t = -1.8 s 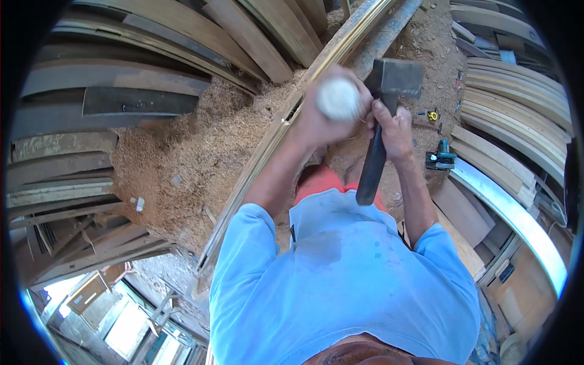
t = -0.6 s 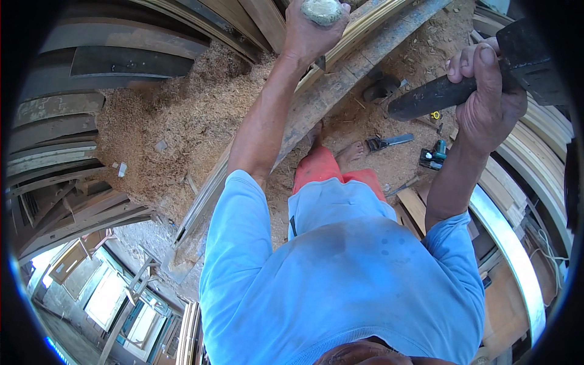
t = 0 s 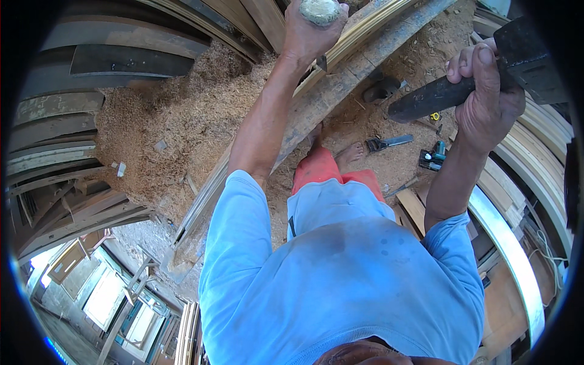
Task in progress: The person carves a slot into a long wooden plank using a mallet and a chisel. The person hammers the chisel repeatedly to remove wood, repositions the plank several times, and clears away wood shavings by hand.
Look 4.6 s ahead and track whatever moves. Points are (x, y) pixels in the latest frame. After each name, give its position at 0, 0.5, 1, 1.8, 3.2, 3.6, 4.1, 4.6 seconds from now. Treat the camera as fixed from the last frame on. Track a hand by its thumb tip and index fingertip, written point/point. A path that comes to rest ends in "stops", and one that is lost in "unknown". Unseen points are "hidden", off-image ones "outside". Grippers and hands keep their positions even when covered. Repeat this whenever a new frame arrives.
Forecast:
black square-headed mallet: (516, 66) (511, 52) (451, 14) outside outside outside (374, 0) (400, 146)
chisel with worn handle: (320, 12) (323, 14) (326, 15) (329, 14) (316, 19) (323, 13) (322, 11) (389, 104)
left hand: (345, 7)/(335, 7) (349, 8)/(338, 7) (352, 12)/(345, 8) (353, 16)/(347, 9) (343, 18)/(335, 8) (345, 14)/(339, 8) (349, 14)/(345, 4) (406, 111)/(417, 100)
right hand: (485, 56)/(486, 43) (476, 41)/(477, 30) (417, 23)/(423, 15) (399, 19)/(415, 14) (385, 11)/(397, 3) (390, 16)/(406, 9) (392, 25)/(401, 14) (392, 92)/(387, 84)

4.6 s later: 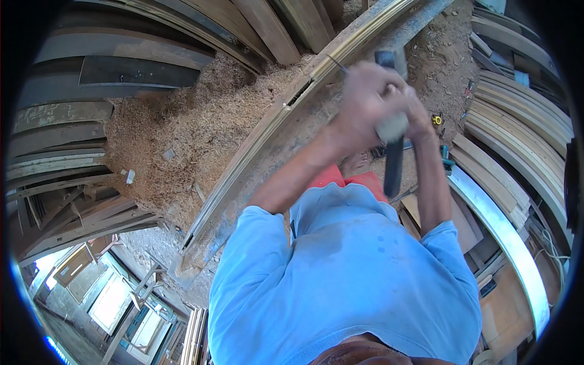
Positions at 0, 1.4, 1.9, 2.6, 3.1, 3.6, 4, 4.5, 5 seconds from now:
black square-headed mallet: (394, 151) (408, 123) (402, 120) (403, 118) (408, 103) (370, 42) (300, 20) (257, 24) (256, 27)
chisel with worn handle: (379, 111) (405, 154) (404, 154) (404, 154) (407, 143) (382, 90) (334, 53) (305, 32) (300, 34)
long slotted wooden plank: (294, 99) (296, 111) (310, 115) (287, 103) (287, 104) (295, 99) (296, 101) (296, 104) (290, 109)
left hand: (396, 118)/(404, 106) (266, 159)/(259, 136) (280, 167)/(276, 143) (256, 147)/(247, 125) (260, 150)/(253, 129) (314, 131)/(292, 103) (338, 100)/(328, 94) (306, 105)/(286, 107) (289, 125)/(262, 137)
right hand: (384, 100)/(379, 92) (403, 134)/(399, 137) (397, 133)/(394, 134) (397, 131)/(393, 131) (400, 119)/(398, 120) (367, 65)/(367, 69) (305, 40)/(313, 42) (272, 36)/(276, 36) (272, 38)/(274, 36)

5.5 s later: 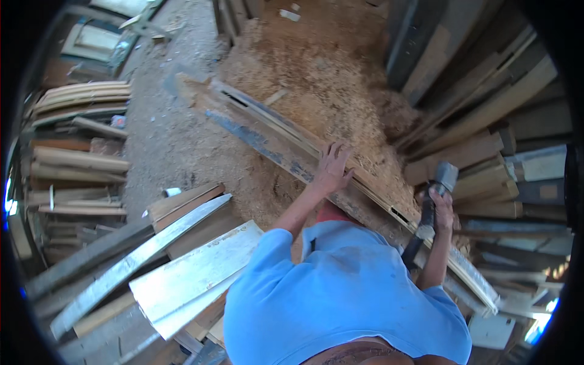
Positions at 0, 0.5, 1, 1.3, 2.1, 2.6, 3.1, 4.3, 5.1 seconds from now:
black square-headed mallet: (443, 181) (431, 156) (456, 185) (488, 198) (465, 230) (470, 207) (471, 206) hidden (440, 194)
chisel with worn handle: (427, 212) (416, 194) (393, 195) (372, 190) (377, 189) (381, 186) stops
long slotted wooden plank: (379, 196) (389, 207) stops
left hand: (350, 171)/(350, 149) (384, 199)/(396, 167) (413, 183)/(409, 189) (388, 177)/(382, 182) (391, 180)/(383, 184) (396, 177)/(388, 181) stops
right hand: (431, 187)/(431, 188) (418, 168)/(416, 168) (443, 207)/(439, 203) (471, 212)/(467, 200) (464, 216)/(466, 202) (454, 215)/(457, 195) (455, 216)/(458, 193) (447, 192)/(450, 191) (448, 197)/(439, 190)

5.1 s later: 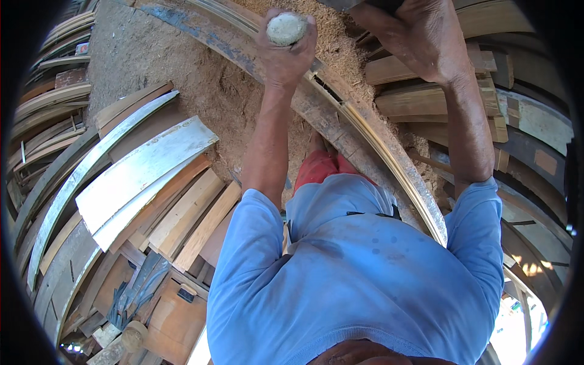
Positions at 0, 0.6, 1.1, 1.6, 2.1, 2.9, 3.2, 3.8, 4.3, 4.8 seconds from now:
black square-headed mallet: (351, 4) (316, 8) (325, 13) (324, 17) (318, 28) (292, 17) (289, 19) (351, 11) (357, 9) (319, 4)
chisel with worn handle: (287, 31) (290, 51) (286, 54) (288, 57) (298, 67) (276, 59) (274, 62) (280, 30) (284, 31) (296, 35)
left hand: (311, 23)/(298, 19) (314, 41)/(290, 28) (311, 47)/(287, 33) (313, 50)/(293, 33) (323, 52)/(305, 33) (307, 52)/(288, 35) (298, 39)/(294, 41) (305, 20)/(292, 26) (306, 21)/(295, 26) (320, 30)/(308, 27)
right hand: (370, 10)/outside (356, 28)/(360, 12) (355, 40)/(366, 23) (349, 44)/(359, 25) (344, 45)/(356, 38) (344, 35)/(347, 27) (341, 40)/(350, 32) (373, 20)/(381, 14) (376, 18)/(379, 7) (357, 26)/(361, 14)

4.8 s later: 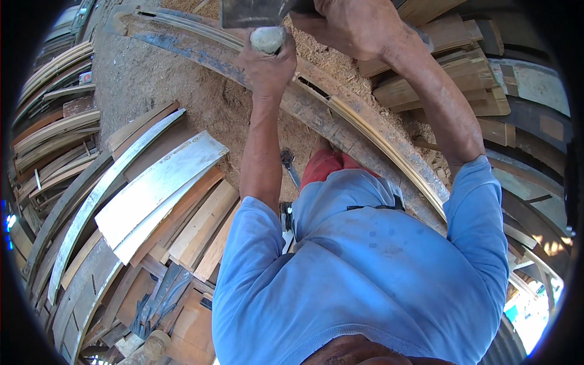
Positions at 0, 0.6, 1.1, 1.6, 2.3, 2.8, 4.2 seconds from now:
black square-headed mallet: (269, 10) (267, 5) outside (344, 18) (408, 98) (412, 120) (409, 131)
chisel with worn handle: (268, 41) (269, 37) (268, 25) (291, 49) (393, 140) (378, 142) (373, 155)
left hand: (289, 32)/(277, 31) (287, 21)/(278, 19) (286, 20)/(280, 18) (315, 34)/(310, 30) (306, 84)/(305, 59) (295, 62)/(302, 47) (253, 70)/(272, 58)
right hand: (308, 20)/(311, 8) (311, 18)/(324, 8) (307, 14)/(324, 6) (333, 49)/(344, 50) (389, 110)/(391, 111) (392, 119)/(392, 122) (387, 131)/(386, 133)

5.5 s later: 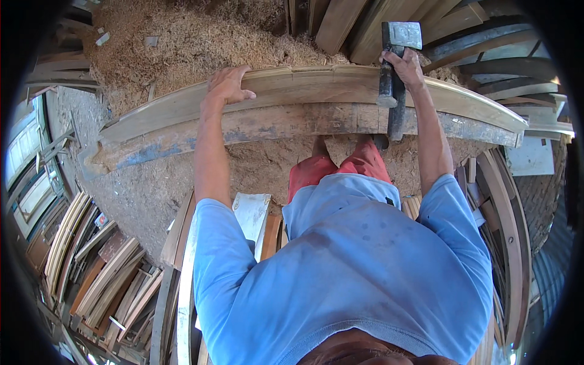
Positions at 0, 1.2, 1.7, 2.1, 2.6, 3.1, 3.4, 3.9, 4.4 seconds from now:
black square-headed mallet: (401, 41) (413, 84) (410, 98) (407, 96) (400, 66) (373, 58) (362, 54) (338, 29) (427, 28)
chisel with worn handle: (386, 80) (397, 124) (392, 134) (391, 133) (391, 107) (383, 93) (382, 90) (247, 139) (249, 115)
long slotted wooden plank: (315, 85) (308, 116) (311, 123) (306, 125) (298, 111) (293, 118) (338, 162) stops
left hand: (251, 98)/(245, 68) (255, 130)/(259, 118) (255, 137)/(261, 127) (255, 137)/(261, 128) (253, 117)/(261, 104) (282, 123)/(275, 94) (362, 119)/(350, 80) (256, 108)/(246, 117) (255, 91)/(249, 100)
right hand: (384, 53)/(384, 57) (397, 96)/(397, 98) (393, 108)/(393, 112) (391, 107)/(392, 110) (384, 82)/(386, 83) (366, 74)/(368, 75) (361, 75)/(359, 71) (337, 66)/(350, 71) (377, 96)/(365, 65)

